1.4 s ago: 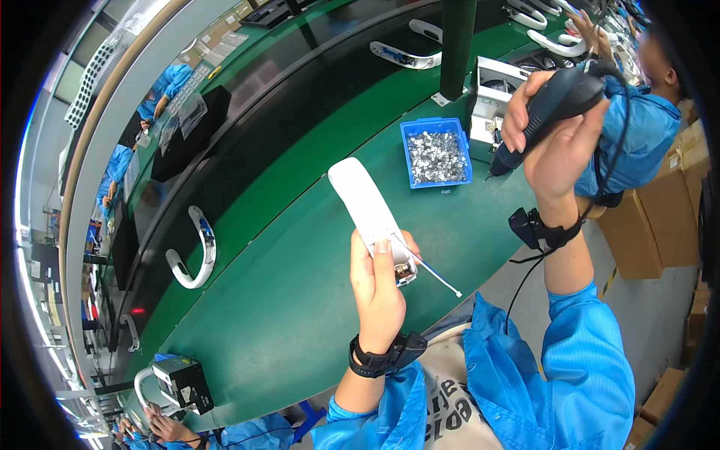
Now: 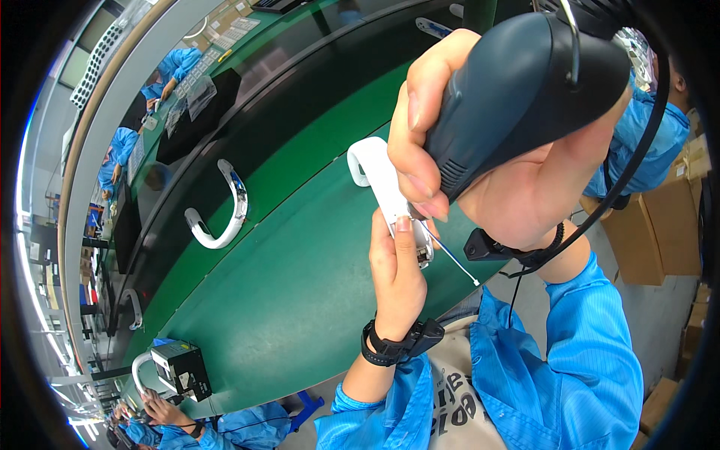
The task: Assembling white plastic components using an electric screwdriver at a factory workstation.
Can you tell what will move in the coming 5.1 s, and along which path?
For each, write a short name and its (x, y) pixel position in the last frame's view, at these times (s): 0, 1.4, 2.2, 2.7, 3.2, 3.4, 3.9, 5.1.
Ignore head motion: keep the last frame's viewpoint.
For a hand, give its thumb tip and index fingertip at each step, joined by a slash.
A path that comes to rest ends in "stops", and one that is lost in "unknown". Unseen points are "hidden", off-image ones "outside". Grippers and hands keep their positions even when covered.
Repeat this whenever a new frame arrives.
black electric screwdriver: (512, 103) (617, 139) (615, 148) (613, 176) outside outside outside (254, 429)
white U-shaped plastic housing: (386, 189) (322, 367) (283, 402) (276, 392) (269, 374) (258, 380) (251, 366) (235, 358)
left hand: (402, 217)/(418, 211) (365, 294)/(368, 260) (360, 317)/(362, 291) (381, 320)/(373, 290) (393, 323)/(369, 290) (380, 328)/(366, 294) (356, 326)/(356, 298) (343, 336)/(339, 312)
right hand: (655, 146)/(431, 116) (685, 158)/(606, 100) (676, 167)/(598, 107) (682, 188)/(604, 137) unknown

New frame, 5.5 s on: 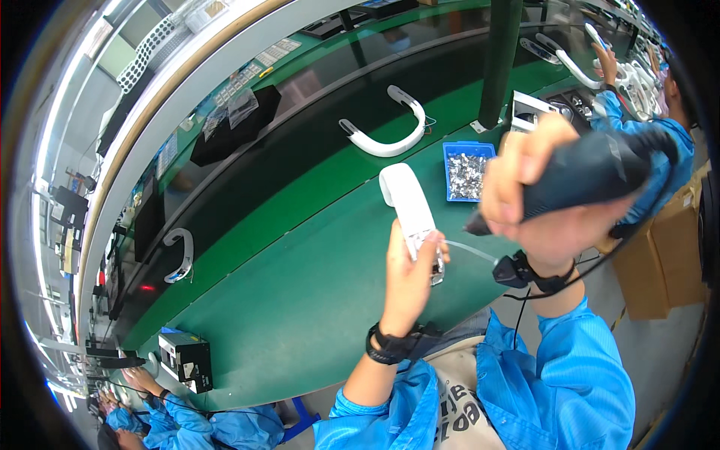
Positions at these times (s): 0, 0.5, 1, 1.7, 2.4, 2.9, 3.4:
black electric screwdriver: (568, 178) (545, 202) (523, 185) (484, 156) stops
white U-shaped plastic housing: (412, 211) (332, 190) (307, 181) stops
left hand: (431, 232)/(428, 214) (331, 214)/(335, 225) (303, 205)/(303, 180) (365, 251)/(373, 242) (362, 253)/(370, 247) (361, 256)/(369, 251) (365, 259)/(371, 249)
right hand: (653, 190)/(531, 166) (580, 203)/(523, 191) (522, 205)/(497, 186) (469, 203)/(474, 207) (468, 240)/(473, 240) (471, 245)/(473, 238) (459, 252)/(462, 247)

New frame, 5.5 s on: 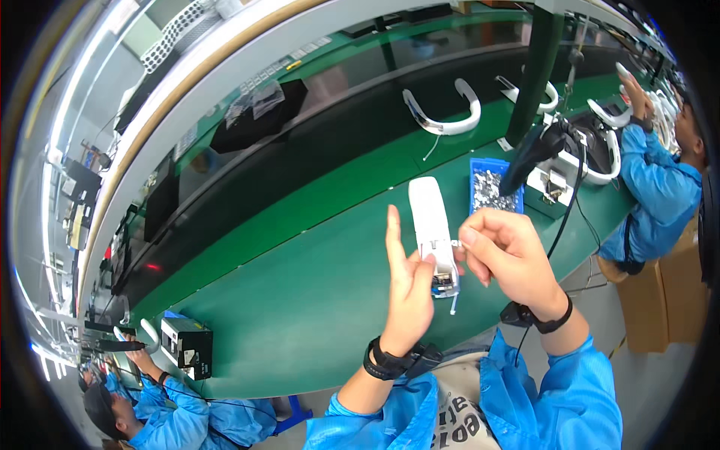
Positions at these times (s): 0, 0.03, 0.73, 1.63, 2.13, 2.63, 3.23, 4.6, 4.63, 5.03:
black electric screwdriver: (532, 155) (532, 155) (532, 155) (551, 154) (601, 157) (589, 159) (623, 207) (598, 221) (595, 221) (627, 220)
white U-shaped plastic housing: (432, 231) (434, 233) (447, 232) (442, 240) (438, 245) (447, 244) (463, 241) (451, 225) (451, 225) (463, 237)
left hand: (428, 254)/(404, 208) (437, 261)/(405, 212) (456, 269)/(460, 233) (444, 275)/(446, 248) (445, 281)/(446, 256) (450, 280)/(455, 255) (467, 275)/(475, 253) (464, 276)/(468, 256) (464, 276)/(468, 256) (468, 271)/(474, 251)
right hand: (466, 238)/(464, 253) (463, 236)/(462, 251) (462, 262)/(478, 271) (532, 170)/(520, 121) (631, 156)/(584, 132) (613, 155)/(567, 145) (681, 220)/(600, 186) (609, 208)/(505, 256) (608, 208)/(505, 258) (665, 227)/(564, 224)

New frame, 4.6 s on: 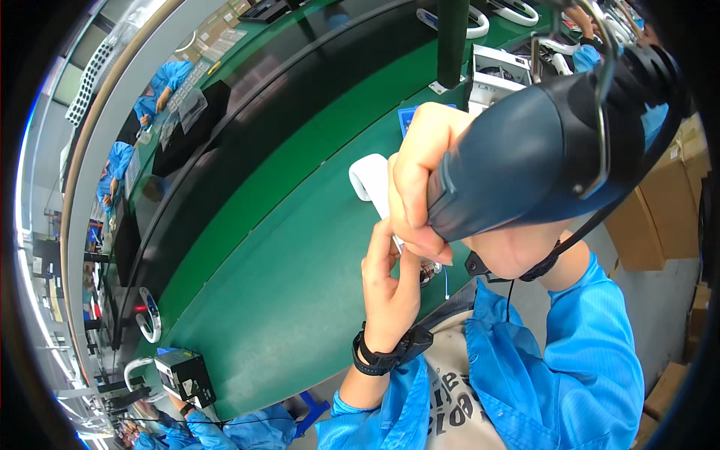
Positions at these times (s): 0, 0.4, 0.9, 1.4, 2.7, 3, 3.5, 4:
black electric screwdriver: (534, 157) (591, 146) (533, 77) (553, 95) (492, 193) (445, 249) (592, 165) (522, 161)
white U-shaped plastic housing: (376, 191) (389, 202) (384, 213) (403, 200) (414, 187) (418, 184) (384, 216) (295, 182)
left hand: (410, 244)/(409, 220) (412, 238)/(415, 213) (413, 244)/(415, 214) (434, 242)/(429, 207) (434, 250)/(426, 212) (435, 250)/(428, 211) (369, 257)/(366, 223) (270, 191)/(289, 190)
right hand: (564, 128)/(423, 229) (659, 150)/(502, 165) (574, 69)/(513, 66) (605, 87)/(537, 81) (576, 133)/(427, 201) (653, 197)/(425, 217) (677, 157)/(581, 126) (552, 165)/(495, 142)

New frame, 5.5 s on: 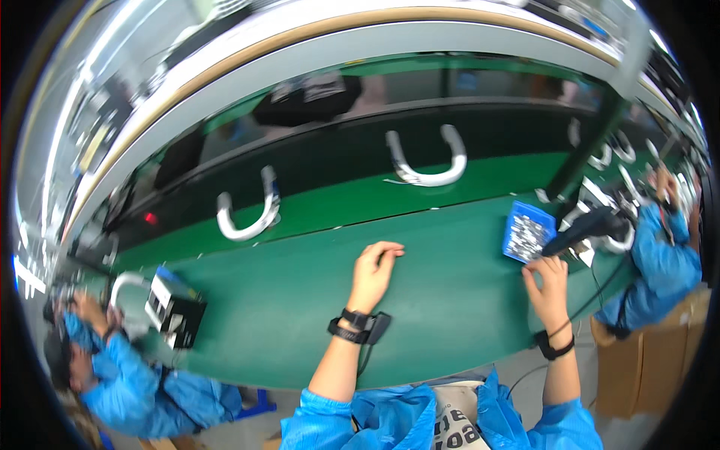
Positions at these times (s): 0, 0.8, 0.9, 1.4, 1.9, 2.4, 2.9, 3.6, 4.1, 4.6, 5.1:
left hand: (391, 251)/(398, 248) (389, 253)/(396, 252) (387, 253)/(394, 253) (392, 255)/(399, 259) (422, 270)/(423, 266) stops
right hand: (528, 272)/(531, 271) (536, 244)/(540, 239) (537, 241)/(541, 237) (493, 280)/(498, 288) (423, 256)/(428, 268) (422, 261)/(423, 272) (424, 265)/(422, 273) (426, 270)/(426, 275) stops

